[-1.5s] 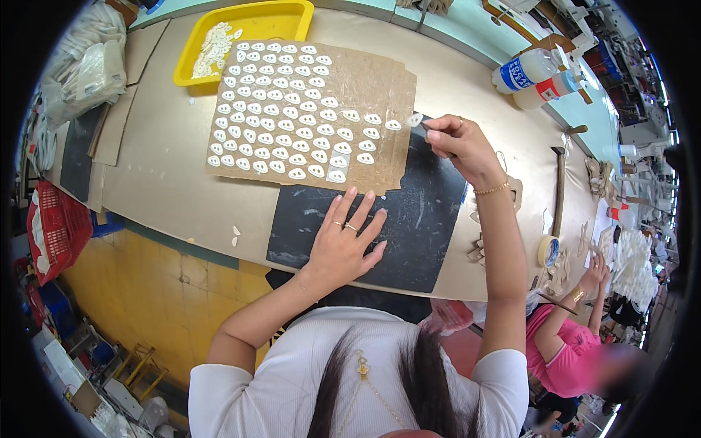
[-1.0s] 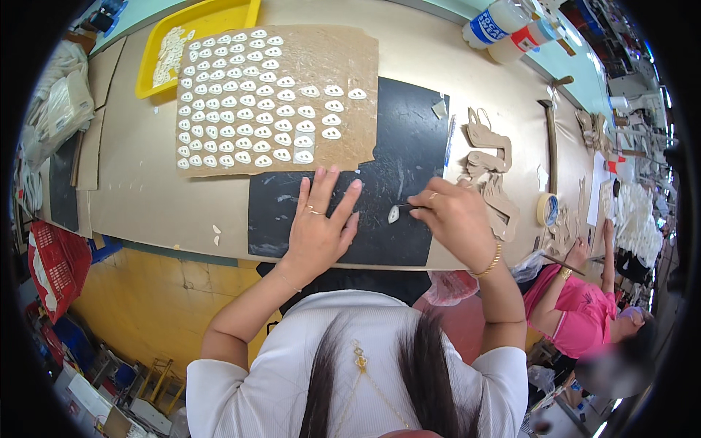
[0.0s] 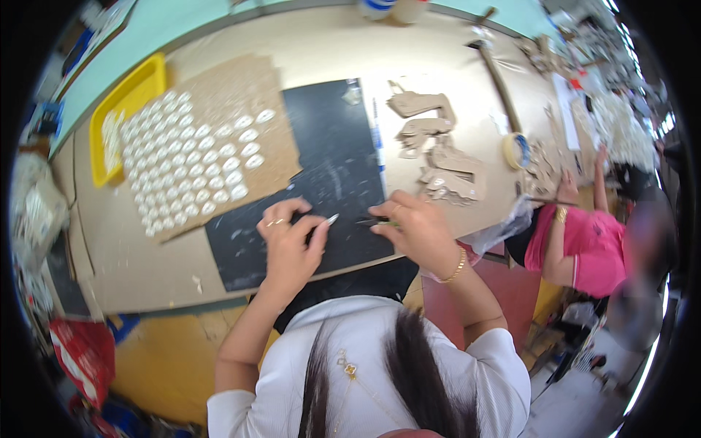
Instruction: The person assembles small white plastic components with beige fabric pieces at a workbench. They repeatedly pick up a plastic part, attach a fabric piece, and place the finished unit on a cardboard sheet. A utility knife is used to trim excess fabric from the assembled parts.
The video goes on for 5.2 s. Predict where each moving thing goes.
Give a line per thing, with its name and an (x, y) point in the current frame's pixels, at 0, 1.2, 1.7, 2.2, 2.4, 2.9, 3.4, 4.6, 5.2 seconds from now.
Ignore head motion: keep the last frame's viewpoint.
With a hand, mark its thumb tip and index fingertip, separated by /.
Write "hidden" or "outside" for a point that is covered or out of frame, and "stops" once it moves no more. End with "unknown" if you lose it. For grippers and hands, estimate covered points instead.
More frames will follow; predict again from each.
green and blue thread snips: (378, 222) (351, 211) (349, 189) (289, 102) (283, 104) (294, 102) (302, 94) (296, 110) (344, 126)
small white two-hole plastic piece: (265, 116) (265, 116) (265, 116) (265, 116) (265, 116) (272, 109) (270, 114) (278, 116) (314, 83)
left hand: (324, 229)/(321, 225) (319, 254)/(315, 242) (337, 258)/(336, 241) (323, 227)/(307, 197) (326, 228)/(310, 197) (327, 229)/(308, 197) (324, 227)/(307, 194) (323, 225)/(309, 195) (318, 220)/(304, 188)
right hand: (376, 230)/(376, 209) (348, 224)/(345, 215) (337, 204)/(331, 180) (298, 103)/(297, 100) (295, 101)/(291, 101) (296, 108)/(298, 99) (297, 103)/(297, 95) (295, 117)/(294, 107) (329, 99)/(328, 90)

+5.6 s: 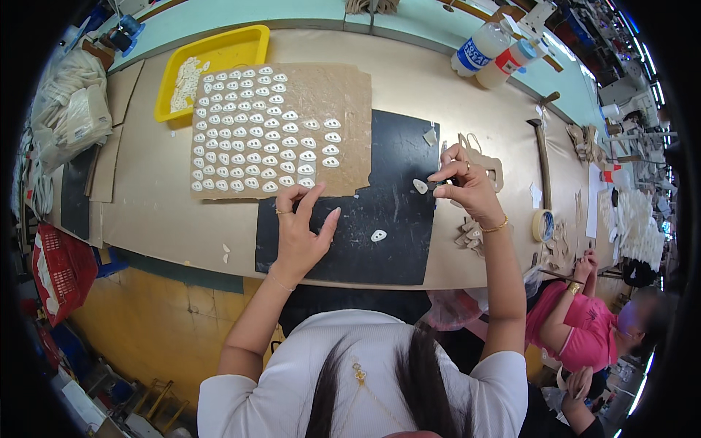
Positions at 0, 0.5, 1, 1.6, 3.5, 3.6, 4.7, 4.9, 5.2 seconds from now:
green and blue thread snips: (440, 183) (394, 201) (377, 184) (394, 189) (403, 196) stops
small white two-hole plastic piece: (419, 186) (367, 219) stops
beige cut-out fabric piece: hidden hidden hidden hidden (446, 248) (444, 250) (440, 200) (435, 198) (435, 210)
left hand: (333, 212)/(320, 183) (306, 201)/(297, 179) (348, 220)/(364, 202) (341, 215)/(360, 205) (439, 238)/(440, 245) (440, 238)/(440, 247) (417, 191)/(409, 195) (417, 194)/(410, 198) (418, 205)/(415, 210)
right hand: (431, 197)/(430, 181) (399, 203)/(399, 198) (377, 194)/(385, 176) (381, 192)/(394, 178) (385, 190)/(398, 176) (385, 190)/(398, 176) (398, 270)/(404, 266) (432, 252)/(447, 238) (433, 224)/(452, 208)

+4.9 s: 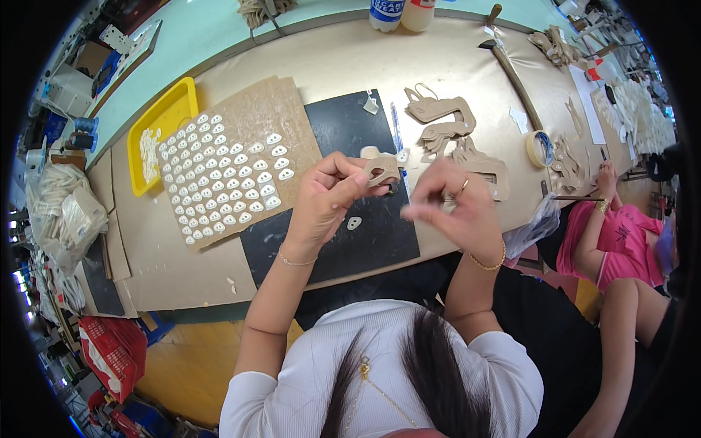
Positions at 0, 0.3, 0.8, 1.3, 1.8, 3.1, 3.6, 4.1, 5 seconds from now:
beige cut-out fabric piece: (382, 169) (386, 180) (388, 180) (384, 176) (370, 185) (423, 142) (367, 173) (356, 211) (348, 220)
left hand: (361, 172)/(358, 179) (366, 182)/(367, 188) (361, 178)/(364, 185) (360, 175)/(365, 184) (348, 180)/(358, 191) (307, 188)/(300, 177) (324, 235)/(322, 219) (339, 228)/(331, 216) (333, 245)/(331, 223)
right hand: (399, 225)/(410, 205) (390, 196)/(404, 172) (411, 170)/(421, 171) (399, 156)/(396, 134) (378, 177)/(378, 181) (430, 141)/(428, 142) (368, 166)/(371, 165) (356, 203)/(360, 203) (353, 219)/(359, 218)

